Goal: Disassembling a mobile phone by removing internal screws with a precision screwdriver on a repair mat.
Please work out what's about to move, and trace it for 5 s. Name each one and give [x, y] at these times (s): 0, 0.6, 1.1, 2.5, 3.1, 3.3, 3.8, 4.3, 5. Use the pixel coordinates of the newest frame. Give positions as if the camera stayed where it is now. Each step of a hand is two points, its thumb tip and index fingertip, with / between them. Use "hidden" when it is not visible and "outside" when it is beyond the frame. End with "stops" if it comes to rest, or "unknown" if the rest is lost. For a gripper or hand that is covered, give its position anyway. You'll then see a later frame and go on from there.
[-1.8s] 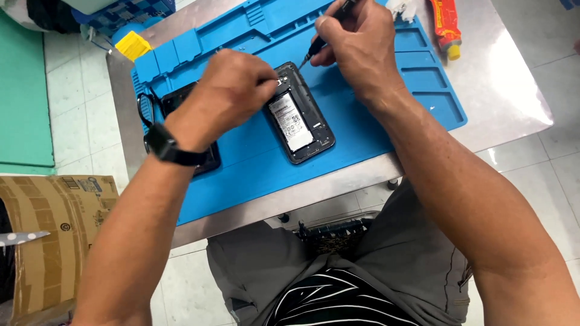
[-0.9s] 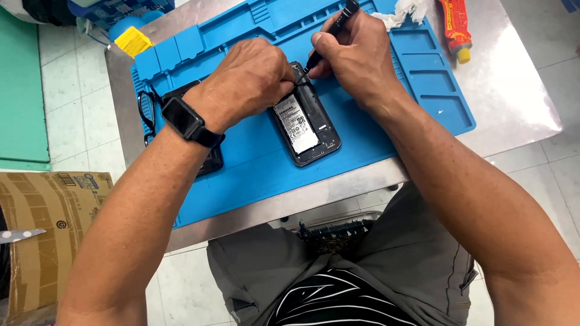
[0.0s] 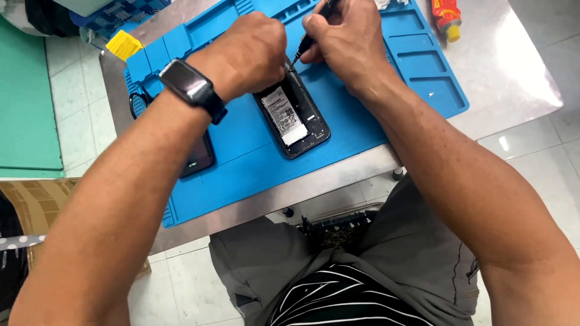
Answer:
left hand: [281, 67]/[271, 62] [278, 63]/[283, 66] [278, 73]/[266, 83] [278, 81]/[267, 79] [269, 76]/[255, 86] [270, 69]/[260, 75] [264, 82]/[258, 82] [279, 76]/[272, 78] [268, 80]/[271, 74]
right hand: [307, 20]/[312, 25] [313, 18]/[318, 22] [315, 10]/[321, 17] [313, 9]/[317, 12] stops

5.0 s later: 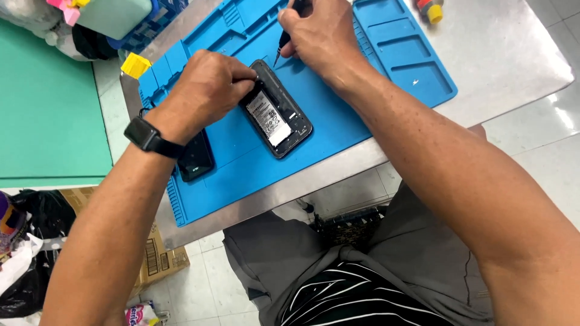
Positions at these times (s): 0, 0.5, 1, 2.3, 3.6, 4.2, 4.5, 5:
left hand: [252, 83]/[257, 77] [265, 85]/[257, 81] [267, 85]/[250, 87] [262, 85]/[254, 87] [251, 82]/[239, 85] [236, 72]/[241, 79] [212, 58]/[218, 65] [198, 51]/[200, 60]

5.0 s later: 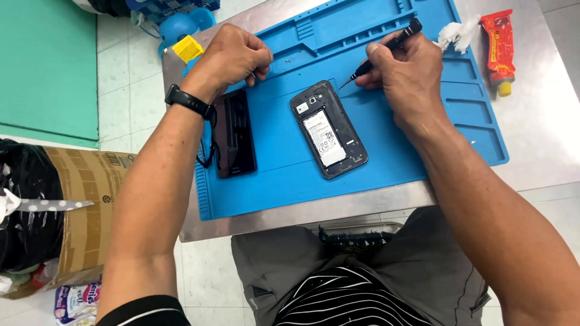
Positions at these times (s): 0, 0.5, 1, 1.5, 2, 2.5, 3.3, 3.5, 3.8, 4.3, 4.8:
black precision screwdriver: [379, 56] [378, 56] [378, 55] [378, 55] [379, 55] [378, 56] [392, 81] [408, 72] [433, 68] [355, 97] [343, 111]
left hand: [270, 58]/[271, 68] [298, 73]/[286, 87] [297, 68]/[282, 78] [292, 70]/[275, 80] [291, 68]/[281, 78] [296, 42]/[278, 54] [277, 83]/[295, 75] [277, 88]/[295, 76] [278, 90]/[296, 81] [297, 89]/[300, 92] [296, 90]/[299, 98]
right hand: [371, 46]/[379, 46] [368, 46]/[377, 47] [368, 45]/[376, 46] [368, 45]/[377, 46] [369, 46]/[378, 46] [368, 46]/[374, 49] [374, 82]/[390, 53] [396, 72]/[429, 2] [432, 56]/[443, 28] [359, 83]/[366, 62] [348, 99]/[351, 82]

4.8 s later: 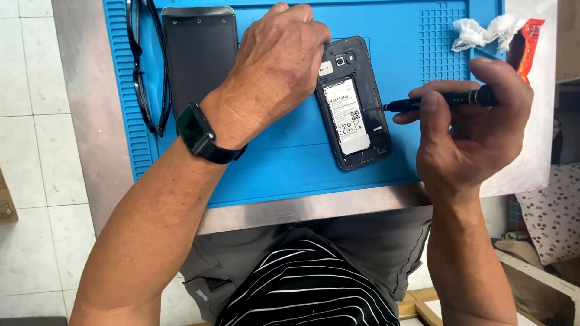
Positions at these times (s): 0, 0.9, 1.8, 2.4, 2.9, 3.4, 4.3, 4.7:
black precision screwdriver: [430, 102] [407, 96] [408, 89] [410, 91] [408, 88] [409, 88] [422, 93] [429, 98]
left hand: [316, 42]/[315, 54] [315, 42]/[310, 60] [308, 46]/[303, 62] [311, 45]/[310, 53] [308, 47]/[306, 57] [311, 46]/[307, 55] stops
right hand: [437, 87]/[474, 71] [373, 74]/[416, 81] [397, 66]/[398, 68] [402, 77]/[397, 64] [377, 91]/[392, 55] [407, 77]/[389, 55] [396, 79]/[443, 50] [418, 89]/[461, 61]

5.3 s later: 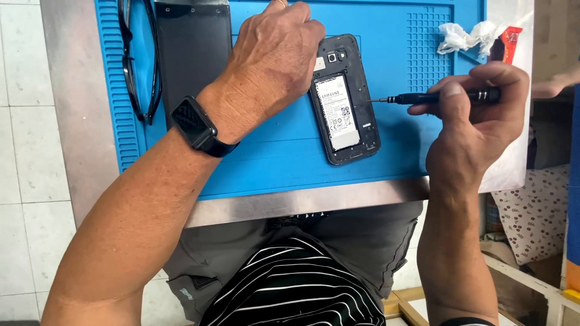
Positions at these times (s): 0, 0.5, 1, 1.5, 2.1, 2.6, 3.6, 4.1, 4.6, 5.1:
black precision screwdriver: [433, 98] [418, 101] [417, 103] [418, 103] [418, 103] [417, 105] [400, 134] [390, 143] stops
right hand: [455, 87]/[477, 75] [435, 87]/[452, 83] [435, 89]/[452, 85] [436, 89]/[454, 85] [434, 89]/[453, 86] [434, 91]/[452, 90] [411, 139]/[428, 146] [391, 151]/[404, 153] stops

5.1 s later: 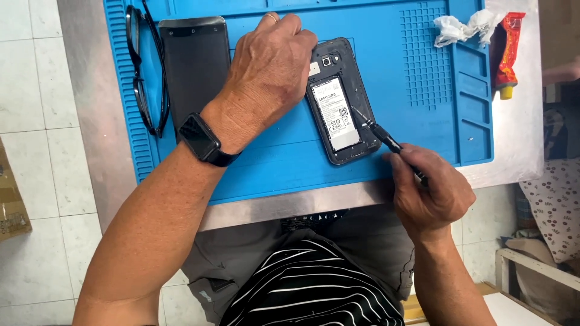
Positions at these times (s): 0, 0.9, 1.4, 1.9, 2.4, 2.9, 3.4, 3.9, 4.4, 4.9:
black precision screwdriver: [391, 143] [385, 140] [386, 142] [383, 138] [387, 143] [383, 137] [384, 137] [389, 140] [402, 134] [401, 139]
purple-backed smartphone with black screen: [198, 81] [200, 90] [204, 81] [196, 95] [210, 98] [226, 115] [225, 114] [225, 108] [225, 97] [225, 97]
left hand: [304, 47]/[297, 60] [250, 132]/[216, 100] [225, 134]/[202, 100] [142, 156]/[153, 155] [219, 172]/[197, 129] [259, 169]/[214, 128] [254, 181]/[191, 133] [247, 174]/[199, 135] [348, 103]/[333, 120] [327, 102]/[331, 119]
right hand: [394, 151]/[405, 154] [391, 150]/[402, 151] [391, 148]/[400, 150] [386, 145]/[395, 145] [388, 148]/[395, 145] [390, 147]/[398, 147] [390, 146]/[398, 143] [391, 146]/[400, 145] [411, 142]/[416, 141] [405, 147]/[412, 145]

